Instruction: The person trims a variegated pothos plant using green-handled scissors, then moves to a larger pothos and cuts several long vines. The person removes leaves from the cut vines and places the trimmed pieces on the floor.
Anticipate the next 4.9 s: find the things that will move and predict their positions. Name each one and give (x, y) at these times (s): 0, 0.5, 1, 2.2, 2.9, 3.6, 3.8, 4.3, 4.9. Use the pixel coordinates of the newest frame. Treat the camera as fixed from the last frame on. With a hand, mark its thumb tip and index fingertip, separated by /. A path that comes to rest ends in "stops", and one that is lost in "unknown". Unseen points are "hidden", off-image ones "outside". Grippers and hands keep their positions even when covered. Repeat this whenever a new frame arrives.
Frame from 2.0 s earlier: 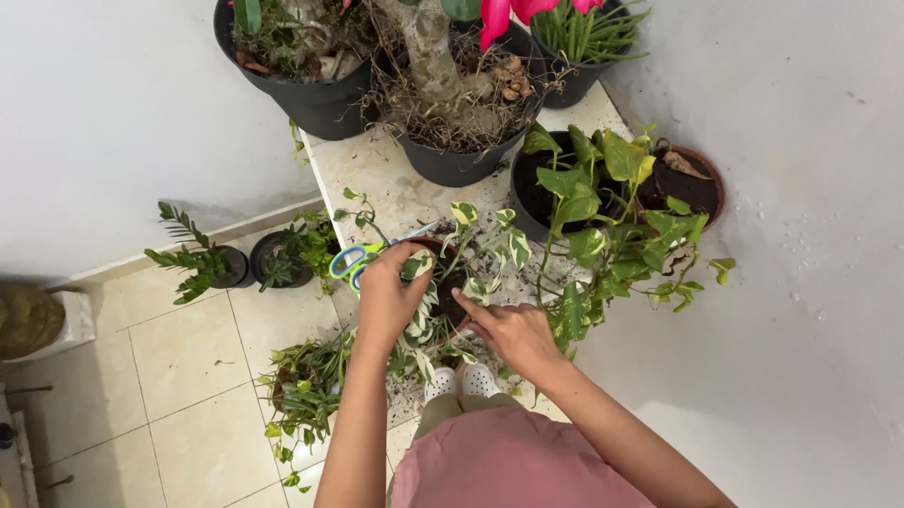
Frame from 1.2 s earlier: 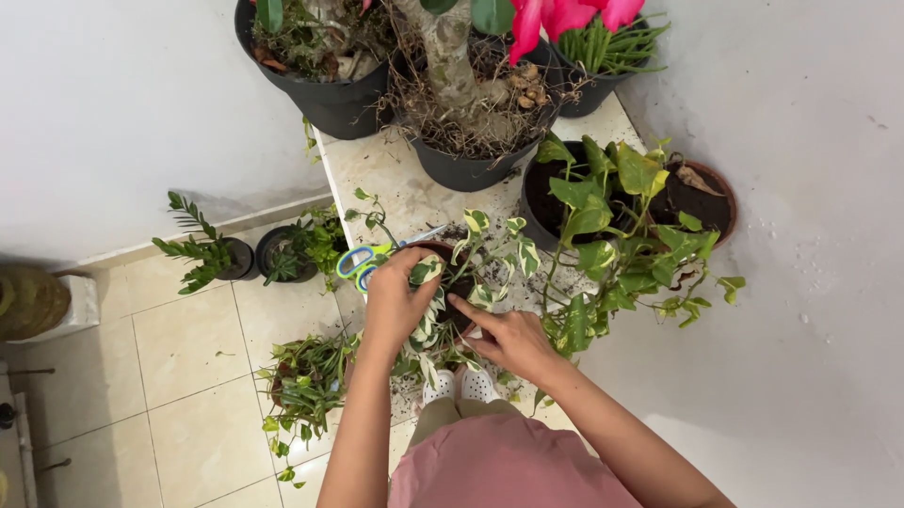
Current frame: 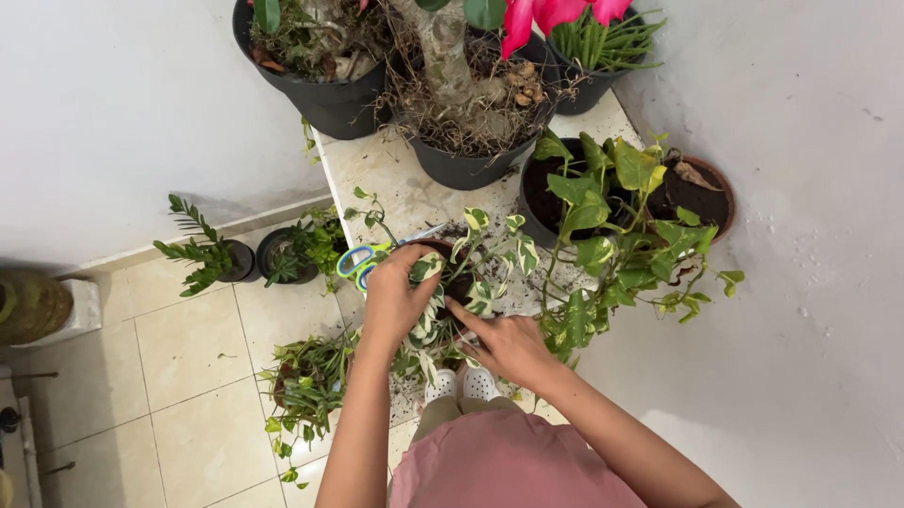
left hand: (436, 269)/(439, 257) (438, 270)/(442, 258) (441, 273)/(444, 260) (393, 290)/(389, 259) (437, 383)/(413, 351) (400, 331)/(404, 327) (398, 335)/(405, 329) (410, 360)/(406, 334) (400, 334)/(404, 323)
right hand: (466, 348)/(448, 307) (464, 351)/(465, 304) (462, 348)/(467, 303) (479, 363)/(454, 327) (452, 334)/(445, 315) (456, 334)/(463, 335) (458, 335)/(462, 334) (479, 332)/(470, 325) (467, 333)/(453, 324)

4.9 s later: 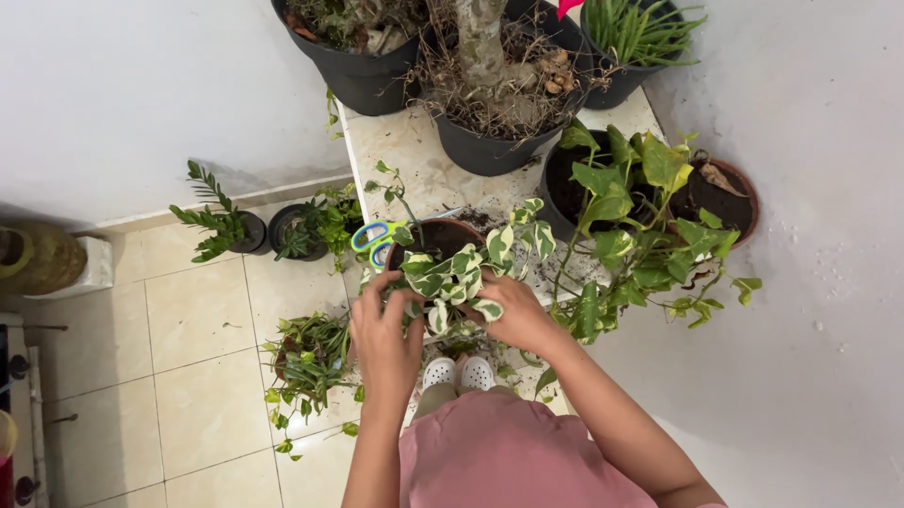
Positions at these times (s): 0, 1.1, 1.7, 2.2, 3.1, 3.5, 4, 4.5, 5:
left hand: (415, 313)/(420, 302) (427, 325)/(422, 316) (454, 304)/(442, 299) (456, 298)/(447, 286) (454, 299)/(450, 284) (451, 299)/(445, 289) (427, 334)/(457, 318) (373, 317)/(360, 282) (359, 307)/(379, 277)
right hand: (480, 319)/(466, 309) (462, 306)/(499, 304) (468, 308)/(479, 302) (500, 346)/(502, 323) (461, 358)/(476, 336) (476, 345)/(488, 349) (515, 347)/(490, 315) (493, 327)/(483, 312) (481, 342)/(493, 318)

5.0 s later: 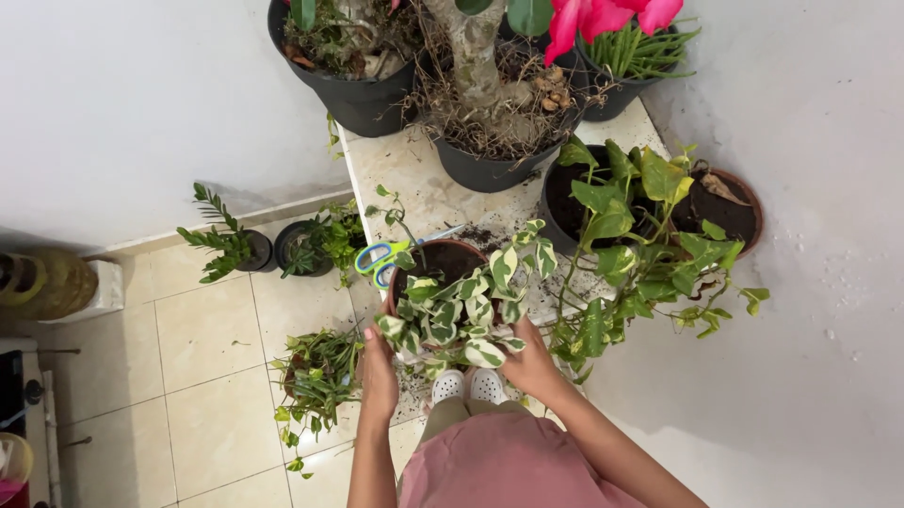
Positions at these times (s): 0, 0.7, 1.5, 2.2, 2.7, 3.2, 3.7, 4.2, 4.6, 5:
terracotta pot with variegated pothos: (442, 288) (463, 269) (460, 272) (478, 277) stops
left hand: (365, 331)/(385, 297) (481, 363)/(460, 319) (419, 302)/(410, 261) (431, 335)/(421, 302) (464, 315)/(434, 293) (456, 316)/(444, 292) (448, 314)/(445, 283) (452, 316)/(445, 282) (458, 323)/(455, 284) (460, 320)/(461, 293)
right hand: (488, 358)/(500, 334) (515, 260)/(512, 243) (519, 321)/(524, 288) (543, 284)/(536, 261) (521, 315)/(505, 296) (472, 314)/(454, 286) (472, 326)/(454, 295) (470, 326)/(452, 285) (480, 322)/(470, 292) (528, 320)/(506, 296)

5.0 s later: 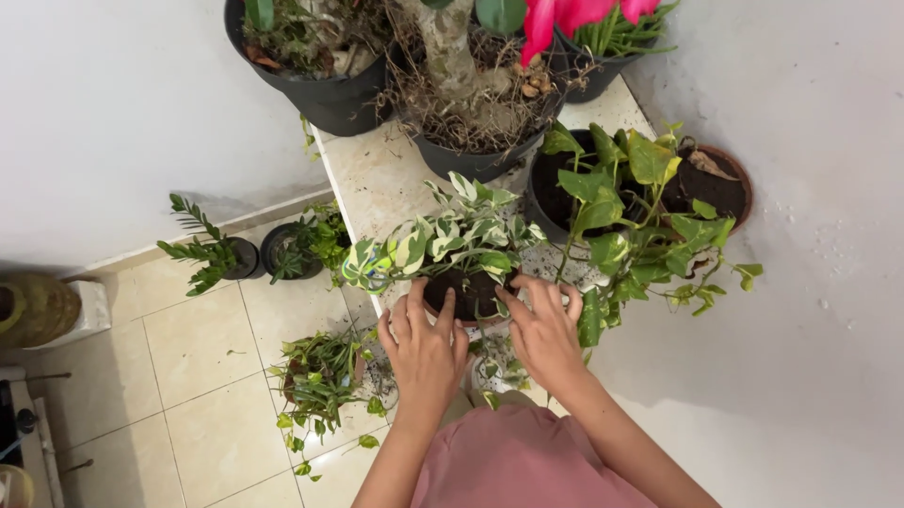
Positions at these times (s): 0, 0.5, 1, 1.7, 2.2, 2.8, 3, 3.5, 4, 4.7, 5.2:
left hand: (452, 322)/(451, 294) (474, 319)/(474, 316) (454, 288)/(448, 288) (449, 288)/(441, 302) (453, 291)/(439, 310) (458, 286)/(443, 307) (455, 291)/(453, 284) (449, 293)/(446, 292) (452, 293)/(445, 294) (449, 298)/(449, 294) (445, 296)/(450, 292)
right hand: (521, 315)/(497, 292) (520, 321)/(496, 297) (517, 319)/(492, 294) (515, 328)/(483, 319) (511, 316)/(491, 295) (470, 339)/(469, 311) (464, 330)/(468, 311) (478, 324)/(483, 290) (479, 326)/(482, 296) (464, 339)/(465, 319) (486, 323)/(494, 293)

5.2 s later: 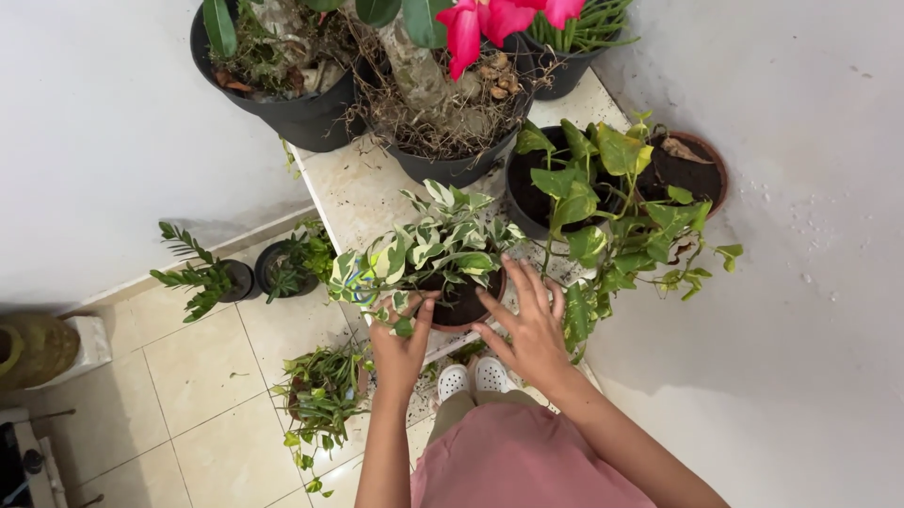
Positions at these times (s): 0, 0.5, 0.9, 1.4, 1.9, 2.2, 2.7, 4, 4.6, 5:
left hand: (430, 302)/(436, 298) (435, 313)/(435, 304) (457, 314)/(425, 287) (456, 317)/(438, 287) (459, 315)/(441, 300) (458, 312)/(446, 303) (454, 313)/(446, 307) (455, 325)/(429, 295) (466, 316)/(425, 282) (471, 318)/(426, 285)
right hand: (474, 325)/(480, 295) (452, 329)/(461, 296) (455, 327)/(460, 297) (454, 326)/(460, 297) (460, 325)/(469, 304) (465, 335)/(466, 308) (482, 311)/(492, 290) (518, 309)/(514, 300) (481, 314)/(486, 294) (474, 321)/(468, 289)

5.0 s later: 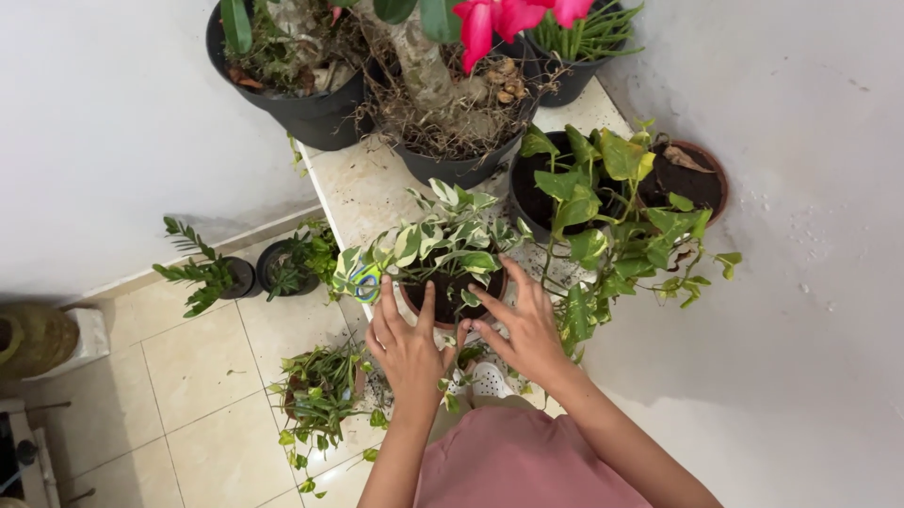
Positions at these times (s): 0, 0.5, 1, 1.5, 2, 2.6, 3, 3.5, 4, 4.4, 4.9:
left hand: (472, 319)/(429, 285) (414, 321)/(407, 300) (440, 284)/(452, 270) (435, 319)/(446, 311) (417, 332)/(437, 309) (422, 317)/(428, 287) (424, 316)/(423, 276) (427, 320)/(420, 283) stops
right hand: (475, 322)/(471, 290) (493, 294)/(496, 281) (479, 293)/(463, 290) (497, 305)/(479, 296) (454, 297)/(453, 288) (453, 286)/(449, 280) (459, 290)/(455, 291) (445, 289)/(455, 290) (453, 295)/(452, 284) (452, 301)/(447, 289) (458, 297)/(460, 298)

